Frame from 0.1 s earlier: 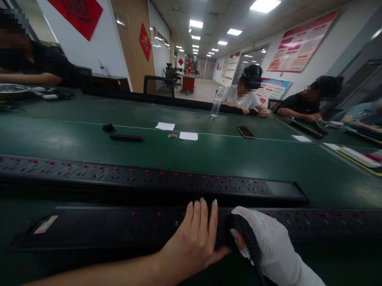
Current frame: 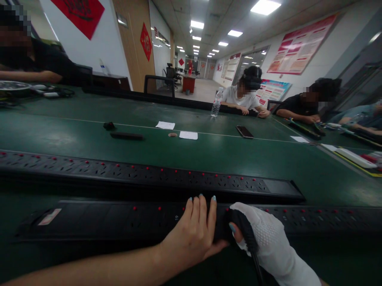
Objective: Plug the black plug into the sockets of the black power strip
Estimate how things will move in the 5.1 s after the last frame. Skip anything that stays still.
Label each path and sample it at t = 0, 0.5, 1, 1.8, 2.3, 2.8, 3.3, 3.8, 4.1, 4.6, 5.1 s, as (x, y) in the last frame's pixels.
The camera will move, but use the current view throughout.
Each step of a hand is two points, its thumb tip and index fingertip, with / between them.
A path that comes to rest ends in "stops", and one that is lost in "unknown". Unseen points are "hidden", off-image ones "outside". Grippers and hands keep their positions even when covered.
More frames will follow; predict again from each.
black plug with cable: (238, 221) (235, 221) (226, 220) (212, 219) (212, 219) (217, 220) stops
left hand: (225, 241)/(215, 200) (228, 241)/(215, 198) (226, 240)/(212, 198) (208, 240)/(191, 203) (207, 241)/(191, 202) (207, 242)/(192, 199) (207, 244)/(192, 198) (207, 245)/(192, 198) (208, 245)/(193, 198) (206, 240)/(193, 198) (206, 241)/(193, 198)

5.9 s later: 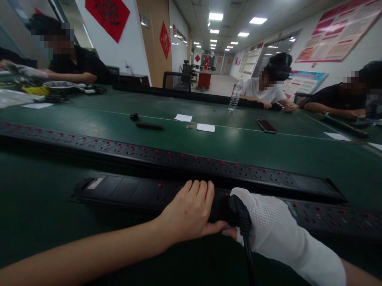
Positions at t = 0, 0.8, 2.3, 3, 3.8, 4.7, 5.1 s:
right hand: (229, 224)/(235, 204) (231, 223)/(233, 197) (237, 221)/(232, 197) (235, 221)/(232, 198) (236, 219)/(232, 198) (225, 230)/(236, 202) (227, 226)/(234, 201)

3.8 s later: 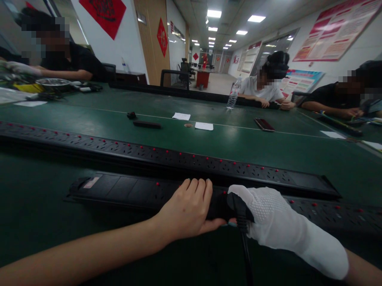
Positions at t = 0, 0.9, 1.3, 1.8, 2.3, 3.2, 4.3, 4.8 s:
right hand: (235, 216)/(230, 195) (223, 227)/(234, 199) (225, 223)/(232, 199) (227, 223)/(232, 199) (229, 222)/(231, 198) (233, 219)/(230, 192) (222, 224)/(235, 201) (226, 225)/(233, 201)

